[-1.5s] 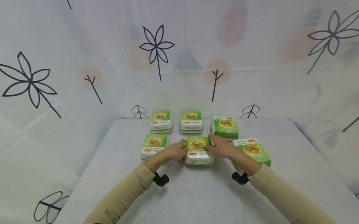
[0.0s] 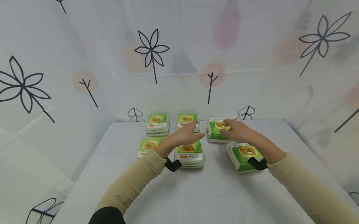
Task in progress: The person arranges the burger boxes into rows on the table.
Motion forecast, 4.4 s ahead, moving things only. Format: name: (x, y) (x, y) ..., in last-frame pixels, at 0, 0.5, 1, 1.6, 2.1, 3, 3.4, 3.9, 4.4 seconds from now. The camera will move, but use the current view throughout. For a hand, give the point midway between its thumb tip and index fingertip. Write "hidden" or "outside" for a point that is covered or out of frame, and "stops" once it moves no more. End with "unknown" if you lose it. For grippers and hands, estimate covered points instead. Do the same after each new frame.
left hand: (206, 128) (217, 128) (218, 132) (217, 129) (218, 130) (221, 132) (220, 130) (220, 130) (225, 135)
right hand: (227, 127) (233, 118) (228, 120) (232, 126) (236, 124) (232, 122) (235, 125) (235, 128) (239, 127)

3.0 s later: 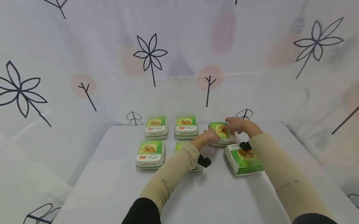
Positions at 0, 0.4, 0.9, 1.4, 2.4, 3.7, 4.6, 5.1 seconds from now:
green and white burger box: (222, 134) (222, 133) (223, 135) (223, 135) (222, 127) stops
left hand: (219, 134) (219, 132) (219, 132) (223, 137) (221, 127) (223, 129) (236, 144) (239, 151)
right hand: (230, 125) (233, 128) (234, 130) (237, 129) (237, 126) (247, 124) (261, 151) (260, 154)

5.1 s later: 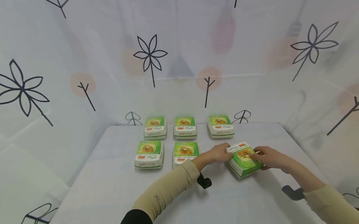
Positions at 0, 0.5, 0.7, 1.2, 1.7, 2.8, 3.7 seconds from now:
right hand: (257, 154) (258, 149) (263, 150) (258, 146) (262, 155) (261, 152) (256, 151)

